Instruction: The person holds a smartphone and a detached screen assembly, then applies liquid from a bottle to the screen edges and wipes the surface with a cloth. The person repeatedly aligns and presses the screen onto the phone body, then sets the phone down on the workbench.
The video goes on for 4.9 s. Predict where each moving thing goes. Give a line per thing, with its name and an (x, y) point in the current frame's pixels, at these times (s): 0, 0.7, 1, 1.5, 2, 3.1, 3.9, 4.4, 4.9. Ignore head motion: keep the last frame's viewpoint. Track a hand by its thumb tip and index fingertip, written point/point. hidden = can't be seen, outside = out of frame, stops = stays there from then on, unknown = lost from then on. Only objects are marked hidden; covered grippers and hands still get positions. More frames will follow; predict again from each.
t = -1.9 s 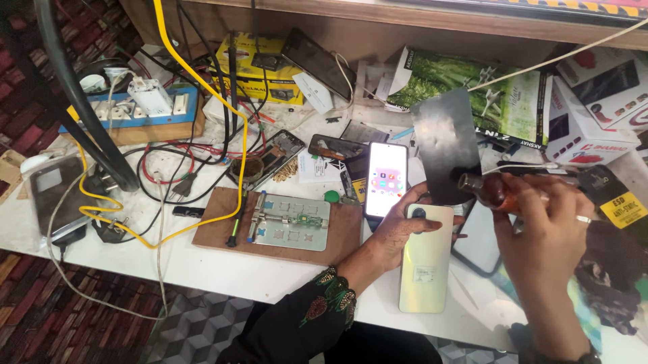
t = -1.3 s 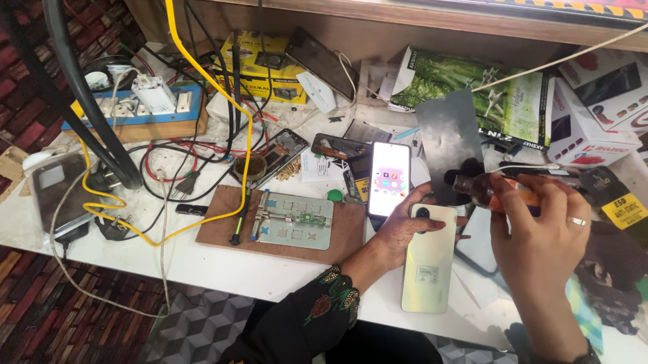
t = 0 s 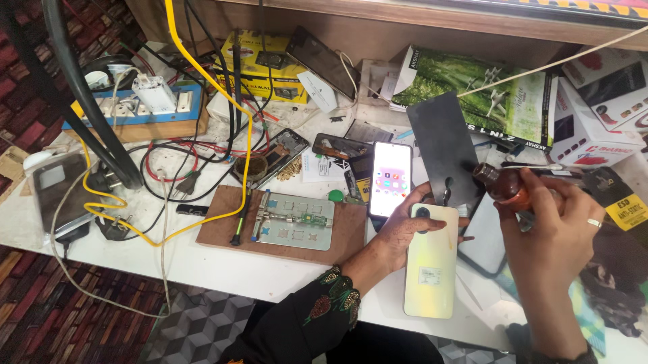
pale yellow-green smartphone: (431, 261) (432, 260) (433, 261) (433, 261) (433, 260) (434, 259) (427, 245) stops
thin black screen sheet: (444, 150) (441, 148) (440, 148) (439, 148) (439, 148) (439, 149) (414, 136) stops
brown bottle with orange label: (511, 189) (495, 188) (492, 186) (488, 186) (488, 185) (494, 185) (494, 159) (476, 160) (472, 159)
left hand: (443, 227)/(444, 184) (442, 224)/(442, 183) (440, 225)/(438, 183) (441, 224)/(441, 184) (442, 223)/(442, 183) (440, 225)/(442, 182) (426, 207)/(422, 166) stops
right hand: (506, 203)/(524, 179) (494, 196)/(496, 175) (493, 198)/(494, 175) (496, 198)/(492, 173) (498, 195)/(491, 172) (487, 203)/(514, 169) (479, 168)/(513, 150) (457, 176)/(482, 156) (453, 180)/(488, 148)

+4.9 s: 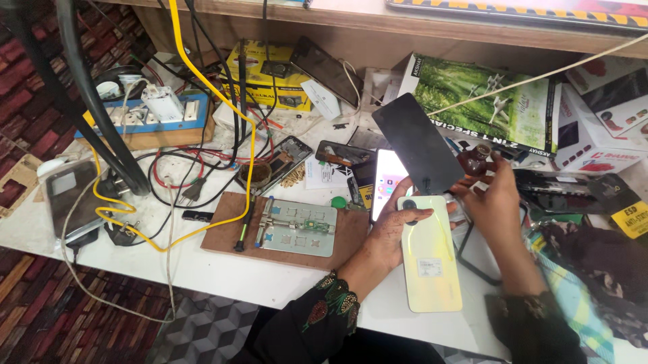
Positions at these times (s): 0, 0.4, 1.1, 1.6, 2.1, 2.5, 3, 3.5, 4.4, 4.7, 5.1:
thin black screen sheet: (418, 145) (419, 144) (418, 141) (419, 142) (421, 143) (431, 145) (431, 147) (435, 145) (429, 146) stops
green and blue checked cloth: (569, 293) (569, 293) (537, 286) (598, 299) (480, 282) (461, 275) (458, 245) (457, 228) (539, 260) (550, 286) (571, 279)
left hand: (430, 216)/(424, 174) (431, 216)/(424, 175) (430, 214)/(425, 174) (430, 214)/(424, 173) (430, 215)/(424, 174) (436, 221)/(435, 179) (437, 220)/(438, 182) (436, 208)/(435, 181) (433, 201)/(434, 178) (431, 200)/(432, 178) (429, 198)/(433, 180)
right hand: (456, 186)/(491, 154) (589, 245)/(590, 238) (552, 271)/(569, 263) (588, 285)/(607, 274) (476, 316)/(458, 291) (482, 302)/(457, 278) (474, 268)/(450, 243) (468, 251)/(447, 225) (577, 258)/(567, 240) (570, 279)/(573, 268) (504, 231)/(507, 213)

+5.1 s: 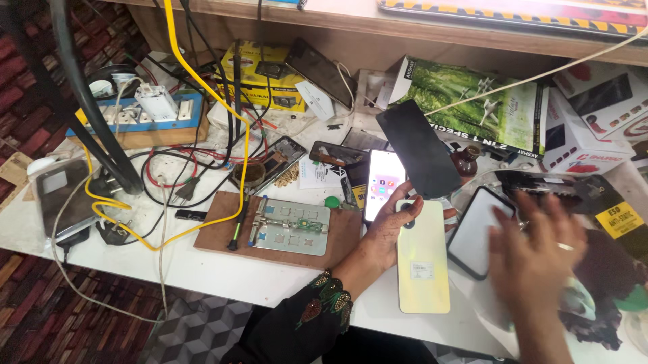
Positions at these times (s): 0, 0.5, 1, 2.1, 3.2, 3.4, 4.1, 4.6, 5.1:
pale yellow-green smartphone: (422, 256) (424, 257) (422, 255) (419, 251) (416, 247) (413, 243) (416, 251) (406, 239) (405, 236)
thin black screen sheet: (418, 149) (418, 148) (417, 147) (409, 143) (405, 138) (399, 137) (412, 141) (397, 129) (414, 117)
left hand: (421, 198)/(425, 180) (416, 208)/(416, 184) (413, 201)/(419, 183) (403, 191)/(415, 174) (400, 188)/(411, 170) (398, 190)/(407, 167) (409, 196)/(416, 174) (394, 185)/(401, 163) (370, 172)/(408, 160)
right hand: (493, 230)/(497, 213) (419, 205)/(498, 159) (477, 196)/(519, 177) (424, 251)/(464, 176) (428, 259)/(464, 174) (426, 260)/(461, 173) (444, 223)/(433, 226) (420, 245)/(408, 241) (420, 243)/(408, 238)

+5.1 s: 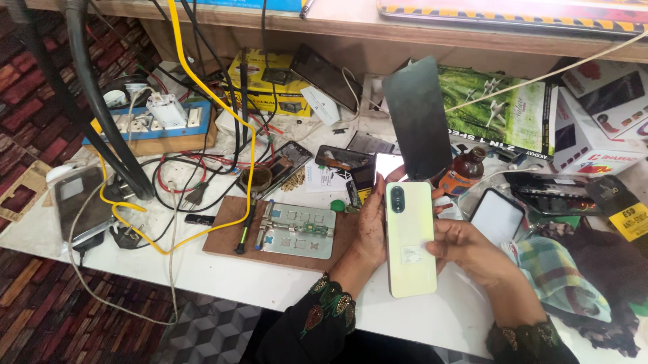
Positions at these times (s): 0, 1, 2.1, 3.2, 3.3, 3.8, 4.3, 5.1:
pale yellow-green smartphone: (411, 239) (422, 259) (423, 274) (424, 278) (424, 279) (426, 279) (424, 277) (421, 276)
thin black screen sheet: (418, 119) (468, 149) (489, 175) (486, 184) (485, 184) (470, 178) (471, 178) (477, 186)
left hand: (375, 175)/(413, 163) (411, 190)/(447, 191) (423, 202)/(461, 237) (427, 204)/(458, 234) (426, 204)/(457, 235) (421, 204)/(445, 230) (420, 204)/(456, 229) (420, 202)/(452, 222)
right hand: (427, 246)/(415, 241) (475, 196)/(467, 183) (456, 221)/(461, 215) (448, 223)/(454, 224) (447, 223)/(453, 224) (437, 216)/(446, 222) (439, 217)/(445, 216) (451, 223)/(453, 216)

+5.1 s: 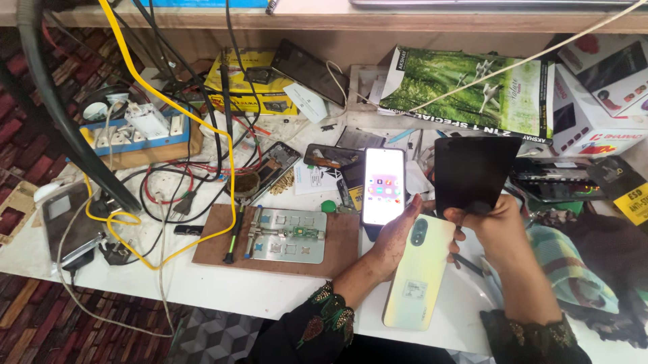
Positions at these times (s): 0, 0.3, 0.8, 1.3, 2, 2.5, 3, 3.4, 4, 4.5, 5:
pale yellow-green smartphone: (419, 272) (419, 275) (420, 278) (423, 280) (418, 272) (415, 275) (406, 269) (414, 259) (397, 271) (390, 280) (388, 279)
thin black screen sheet: (473, 176) (466, 178) (461, 179) (457, 173) (443, 174) (437, 182) (447, 163) (473, 155) (452, 170) (437, 190) (434, 194)
left hand: (414, 196)/(450, 214) (414, 195)/(455, 221) (417, 196)/(455, 222) (414, 197)/(444, 223) (412, 194)/(453, 216) (411, 202)/(451, 221) (415, 185)/(449, 225) (412, 194)/(461, 238) (399, 215)/(438, 249) (400, 233)/(425, 254) (396, 230)/(423, 255)
right hand: (448, 215)/(450, 208) (444, 215)/(448, 216) (438, 215)/(445, 217) (431, 212)/(441, 217) (436, 216)/(440, 216) (439, 222)/(441, 222) (434, 218)/(437, 213) (445, 209)/(445, 191) (429, 217)/(430, 214) (423, 226)/(422, 223) (425, 228)/(421, 226)

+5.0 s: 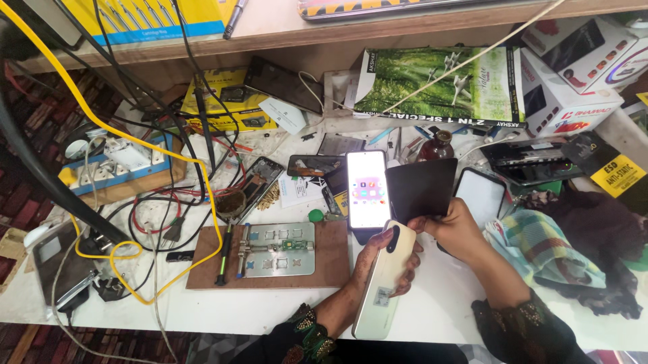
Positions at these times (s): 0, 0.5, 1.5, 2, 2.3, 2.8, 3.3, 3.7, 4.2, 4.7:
pale yellow-green smartphone: (385, 280) (383, 279) (380, 279) (379, 277) (378, 278) (376, 277) (376, 277) (376, 276) (379, 259) (434, 251)
thin black screen sheet: (421, 189) (422, 193) (421, 191) (421, 191) (419, 191) (415, 192) (413, 191) (421, 183) (419, 171) (498, 155)
left hand: (387, 230)/(417, 251) (385, 230)/(417, 251) (382, 230)/(415, 250) (379, 227)/(414, 247) (379, 228)/(414, 248) (378, 228)/(413, 247) (376, 227)/(410, 246) (375, 226)/(409, 245) (385, 198)/(419, 226) (415, 225)/(448, 239)
right hand: (416, 223)/(412, 222) (416, 223)/(411, 222) (413, 225)/(412, 223) (414, 224)/(410, 223) (412, 224)/(410, 222) (412, 225)/(410, 221) (409, 225)/(409, 223) (409, 224)/(407, 222) (408, 216)/(407, 213) (449, 196)/(456, 180)

